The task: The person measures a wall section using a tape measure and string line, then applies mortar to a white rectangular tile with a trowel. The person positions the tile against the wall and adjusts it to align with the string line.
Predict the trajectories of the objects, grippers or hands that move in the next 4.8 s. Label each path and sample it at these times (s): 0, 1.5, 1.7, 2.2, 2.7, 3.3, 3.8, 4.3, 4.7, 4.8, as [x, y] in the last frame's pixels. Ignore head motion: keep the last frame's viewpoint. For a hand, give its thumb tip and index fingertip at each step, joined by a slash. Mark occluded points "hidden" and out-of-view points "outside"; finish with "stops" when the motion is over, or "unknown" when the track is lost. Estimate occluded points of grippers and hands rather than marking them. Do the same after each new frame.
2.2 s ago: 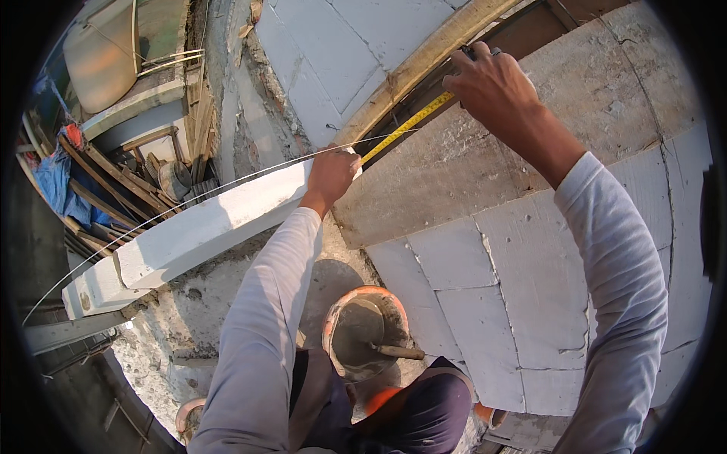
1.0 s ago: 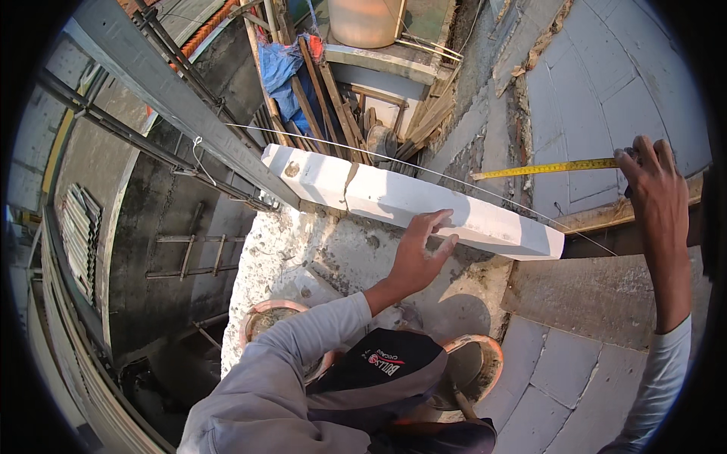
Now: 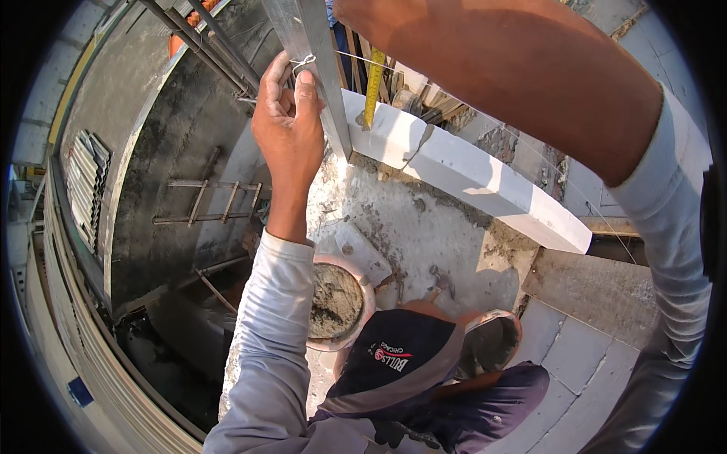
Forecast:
tape measure with yellow blade: [376, 66] [353, 107] [363, 105] [369, 5] [366, 23] [353, 59] [352, 60] [350, 61] [349, 62] [374, 51]
white string line: [392, 69] [499, 121] [496, 123] [436, 83] [423, 81] [562, 178] [554, 167] [561, 180] [573, 192] [583, 199]
left hand: [310, 71]/[292, 55] [313, 52]/[295, 44] [316, 60]/[291, 49] [325, 59]/[283, 28] [331, 70]/[310, 58] [330, 71]/[306, 66] [326, 61]/[303, 68] [329, 60]/[306, 62] [334, 61]/[314, 70] [340, 63]/[317, 71]
right hand: [446, 23]/[426, 4] [339, 105]/[348, 54] [353, 99]/[353, 56] [332, 20]/[338, 21] [341, 43]/[340, 39] [344, 66]/[345, 58] [331, 68]/[327, 55] [334, 71]/[324, 54] [343, 80]/[337, 51] [361, 74]/[361, 32]

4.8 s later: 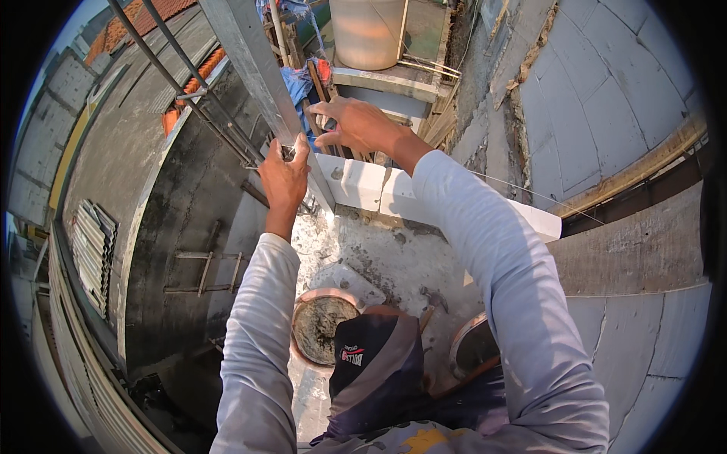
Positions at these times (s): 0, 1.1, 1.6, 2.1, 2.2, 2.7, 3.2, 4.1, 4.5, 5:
tape measure with yellow blade: [327, 123] [383, 36] [303, 66] [320, 68] [380, 95] [443, 327] [507, 423] hidden hidden hidden
white string line: [494, 178] [437, 159] [437, 159] [437, 159] [437, 159] [437, 159] [437, 159] [437, 159] [437, 159] hidden
left hand: [306, 135]/[292, 143] [335, 201]/[329, 194] [340, 183]/[333, 173] [345, 188]/[340, 179] [334, 207]/[332, 199] [378, 274]/[376, 253] [299, 355]/[287, 345] [287, 363]/[267, 357] [331, 371]/[305, 358] [306, 406]/[302, 397]
right hand: [321, 140]/[317, 110] [421, 41]/[373, 17] [376, 40]/[338, 19] [443, 97]/[410, 62] [461, 143]/[434, 105] [447, 328]/[461, 297] [508, 413]/[519, 409] [498, 384]/[490, 386] [483, 388]/[490, 381] [489, 438]/[500, 423]

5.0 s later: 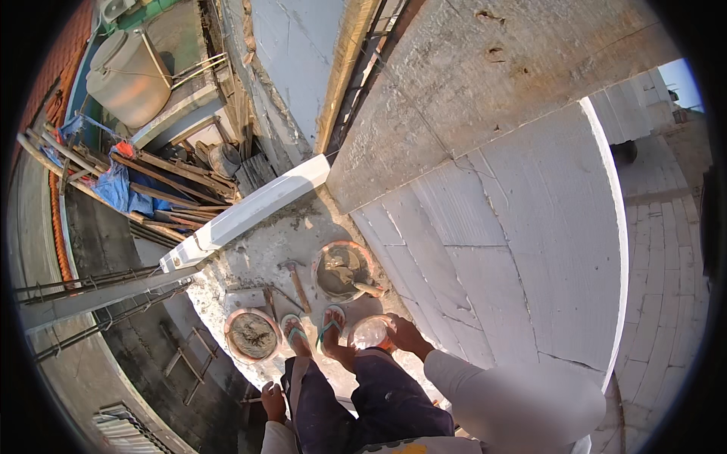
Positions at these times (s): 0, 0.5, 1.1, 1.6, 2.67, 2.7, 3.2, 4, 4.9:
white rectangular block: hidden [398, 435] [398, 435] [398, 435] [404, 432] [409, 435] outside [425, 441] outside
orange water bucket: [373, 335] [373, 335] [373, 335] [373, 335] [373, 335] [373, 335] [373, 335] [365, 325] [434, 393]
left hand: [276, 384]/[273, 381] [242, 307]/[243, 300] [306, 230]/[306, 224] [321, 318]/[313, 310] [364, 426]/[367, 405] [370, 428]/[371, 407] [427, 443]/[409, 439] [346, 360]/[351, 360] [439, 405]/[439, 397]
right hand: [387, 329]/[389, 313] [406, 395]/[409, 389] [368, 426]/[365, 422] [346, 423]/[336, 421] [338, 445]/[329, 433] [344, 447]/[334, 436] outside outside outside

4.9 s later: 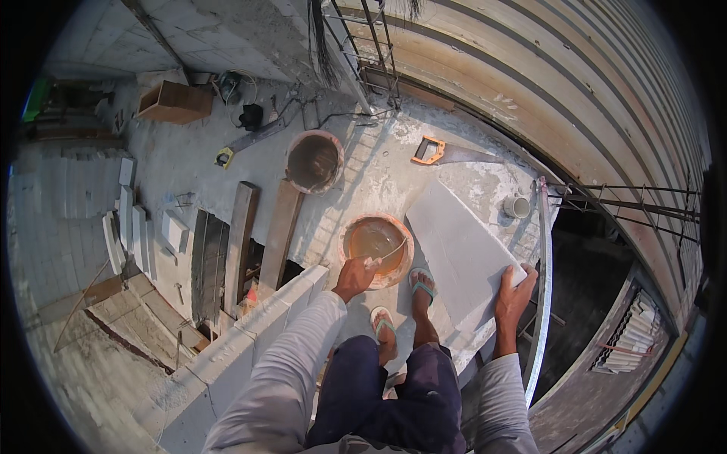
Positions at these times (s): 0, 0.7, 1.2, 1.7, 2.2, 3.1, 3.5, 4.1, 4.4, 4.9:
white rectangular block: [463, 250] [423, 222] [405, 206] [394, 212] [413, 213] [349, 357] [366, 404] [371, 399] [393, 400] [401, 397]
wooden-handled trowel: [321, 362] [321, 362] [321, 362] [321, 362] [321, 362] [321, 362] [321, 362] [321, 362] [323, 363] [324, 346]
orange water bucket: [377, 250] [383, 132] [387, 132] [387, 132] [387, 132] hidden hidden hidden hidden hidden
orange bucket with dark cement-coated interior: [315, 161] [315, 161] [321, 157] [311, 111] [311, 111] [311, 111] hidden hidden hidden hidden
left hand: [379, 269]/[372, 265] [388, 133]/[386, 137] [314, 180]/[313, 183] [345, 164]/[348, 166] [325, 335]/[328, 327] [363, 399]/[362, 392] [347, 416]/[365, 431] [367, 427]/[383, 438] [383, 432]/[398, 442] [389, 434]/[406, 444]
right hand: [509, 268]/[524, 265] [486, 249]/[506, 249] [467, 226]/[500, 220] [429, 222]/[454, 184] [418, 198]/[415, 161] [350, 391]/[320, 385] [361, 423]/[338, 417] [372, 431]/[362, 421] [327, 367]/[323, 365] [320, 349]/[317, 345]

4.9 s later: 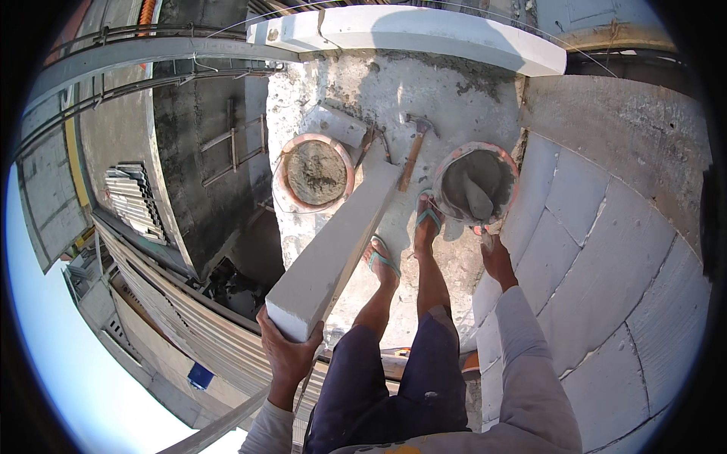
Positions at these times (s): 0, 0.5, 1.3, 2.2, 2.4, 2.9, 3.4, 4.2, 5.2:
white rectangular block: [335, 250] [326, 263] [318, 269] [319, 272] [320, 274] [320, 286] [319, 292] [308, 284] [321, 268]
wooden-handled trowel: [480, 213] [451, 217] [384, 211] [472, 217] [428, 242] [387, 233] [352, 317] [340, 301] [480, 211]
left hand: [319, 329]/[269, 303] [303, 340]/[266, 317] [293, 343]/[257, 322] [297, 349]/[267, 326] [301, 345]/[268, 324] [312, 345]/[273, 322] [321, 336]/[284, 316] [312, 329]/[274, 306] [298, 350]/[253, 329]
right hand: [483, 244]/[489, 238] [442, 250]/[445, 248] [411, 226]/[396, 238] [485, 237]/[490, 236] [443, 269]/[446, 256] [415, 289]/[418, 271] [370, 362]/[372, 338] [359, 357]/[362, 331] [490, 231]/[493, 229]

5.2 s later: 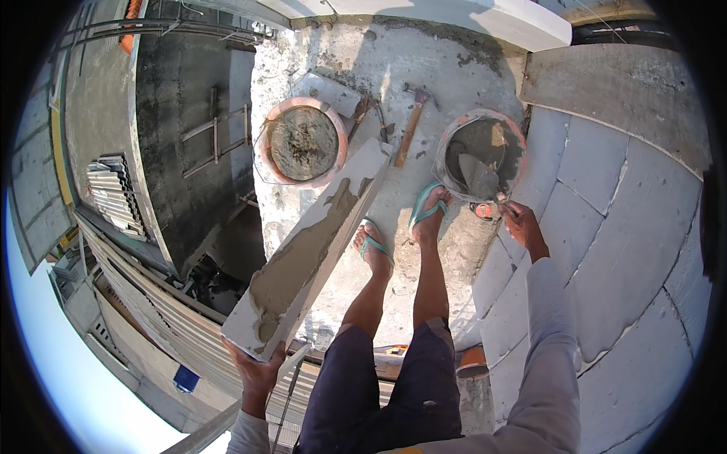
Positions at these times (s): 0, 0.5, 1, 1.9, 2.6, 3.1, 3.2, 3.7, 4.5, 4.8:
white rectangular block: [309, 250] [310, 259] [309, 266] [311, 261] [300, 268] [298, 270] [299, 267] [294, 262] [282, 369] [251, 400]
wooden-handled trowel: [486, 187] [401, 175] [384, 162] [345, 221] [237, 351] [266, 333] [271, 355] [488, 208] [501, 200] [501, 200]
left hand: [283, 348]/[229, 323] [280, 352]/[268, 338] [288, 354]/[270, 338] [302, 347]/[256, 321] [304, 333]/[259, 304] [302, 328]/[258, 302] [303, 327]/[258, 302] [303, 329]/[256, 300] outside/[211, 431] outside/[235, 452]
right hand: [499, 209]/[500, 208] [415, 220]/[417, 200] [423, 198]/[418, 178] [402, 268]/[399, 240] [363, 367]/[350, 335] [378, 353]/[368, 326] [372, 360]/[361, 338] [492, 227]/[498, 212] [370, 344]/[345, 338] [334, 420]/[334, 364]

